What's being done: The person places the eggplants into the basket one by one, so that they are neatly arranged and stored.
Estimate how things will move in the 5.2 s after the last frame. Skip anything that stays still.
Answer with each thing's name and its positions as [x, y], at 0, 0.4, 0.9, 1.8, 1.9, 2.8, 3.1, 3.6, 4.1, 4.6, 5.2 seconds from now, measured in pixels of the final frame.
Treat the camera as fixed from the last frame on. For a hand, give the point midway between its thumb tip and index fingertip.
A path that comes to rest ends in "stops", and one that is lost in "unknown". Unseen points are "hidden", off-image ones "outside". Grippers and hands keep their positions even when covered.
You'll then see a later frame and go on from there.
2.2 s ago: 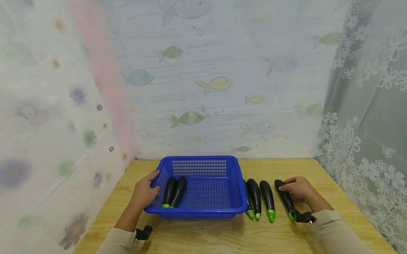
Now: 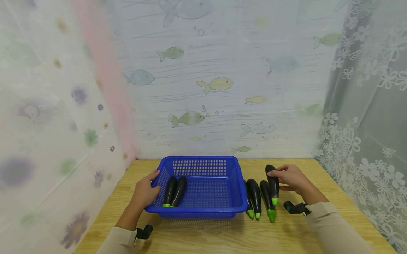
dark purple eggplant with green stem: [273, 184] [267, 179] [260, 176] [245, 174] [243, 174] [227, 174] [222, 175] [215, 179] [210, 184] [206, 187] [201, 189]
right hand: [270, 172] [264, 168] [256, 165] [243, 162] [241, 162] [225, 164] [221, 165] [213, 169] [207, 173] [204, 177] [198, 180]

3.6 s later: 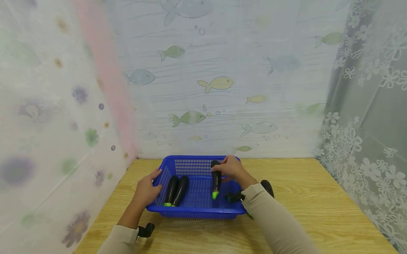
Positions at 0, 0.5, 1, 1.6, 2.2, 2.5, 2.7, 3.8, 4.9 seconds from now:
dark purple eggplant with green stem: [216, 179] [211, 183] [207, 186] [202, 189] [194, 190] stops
right hand: [213, 169] [208, 173] [204, 176] [199, 180] [194, 180] [190, 181] [190, 181] [191, 182] [204, 171]

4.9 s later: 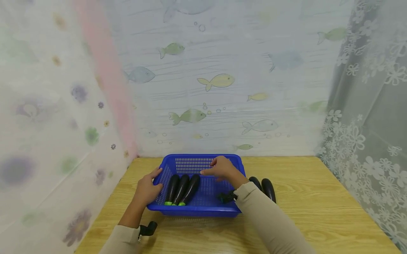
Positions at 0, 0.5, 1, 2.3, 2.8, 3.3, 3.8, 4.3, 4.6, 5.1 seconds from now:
right hand: [204, 169] [218, 161] [235, 160] [265, 179] [264, 183] [266, 183] [268, 182] [267, 176] [267, 174] [264, 169]

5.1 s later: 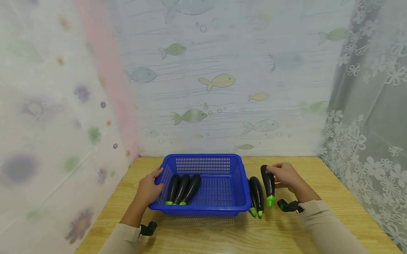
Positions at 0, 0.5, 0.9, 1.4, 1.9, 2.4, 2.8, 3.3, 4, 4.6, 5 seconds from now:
dark purple eggplant with green stem: [268, 184] [261, 179] [249, 176] [233, 175] [223, 178] [217, 180] [215, 182] [214, 184] [206, 189] stops
right hand: [264, 169] [257, 164] [246, 160] [231, 161] [221, 164] [215, 168] [214, 169] [213, 170] [208, 177] stops

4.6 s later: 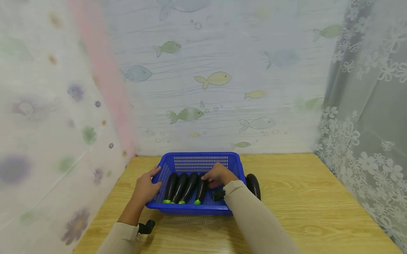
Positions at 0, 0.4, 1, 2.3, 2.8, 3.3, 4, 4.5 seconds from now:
right hand: [205, 174] [203, 176] [203, 177] [203, 170] [211, 161] [224, 159] [241, 162] [250, 168]

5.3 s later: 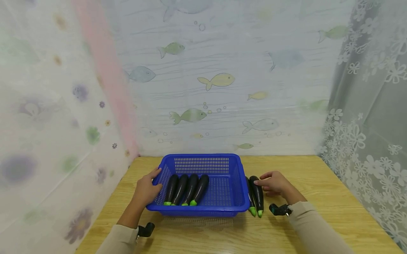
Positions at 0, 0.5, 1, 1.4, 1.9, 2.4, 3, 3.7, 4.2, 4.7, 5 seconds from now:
dark purple eggplant with green stem: [257, 195] [257, 194] [259, 193] [258, 187] [256, 179] [250, 175] [236, 173] [220, 176] [213, 180] [212, 185] [211, 187]
right hand: [256, 180] [255, 181] [257, 178] [257, 173] [255, 165] [249, 161] [235, 158] [219, 162] [212, 166] [213, 171] [213, 175]

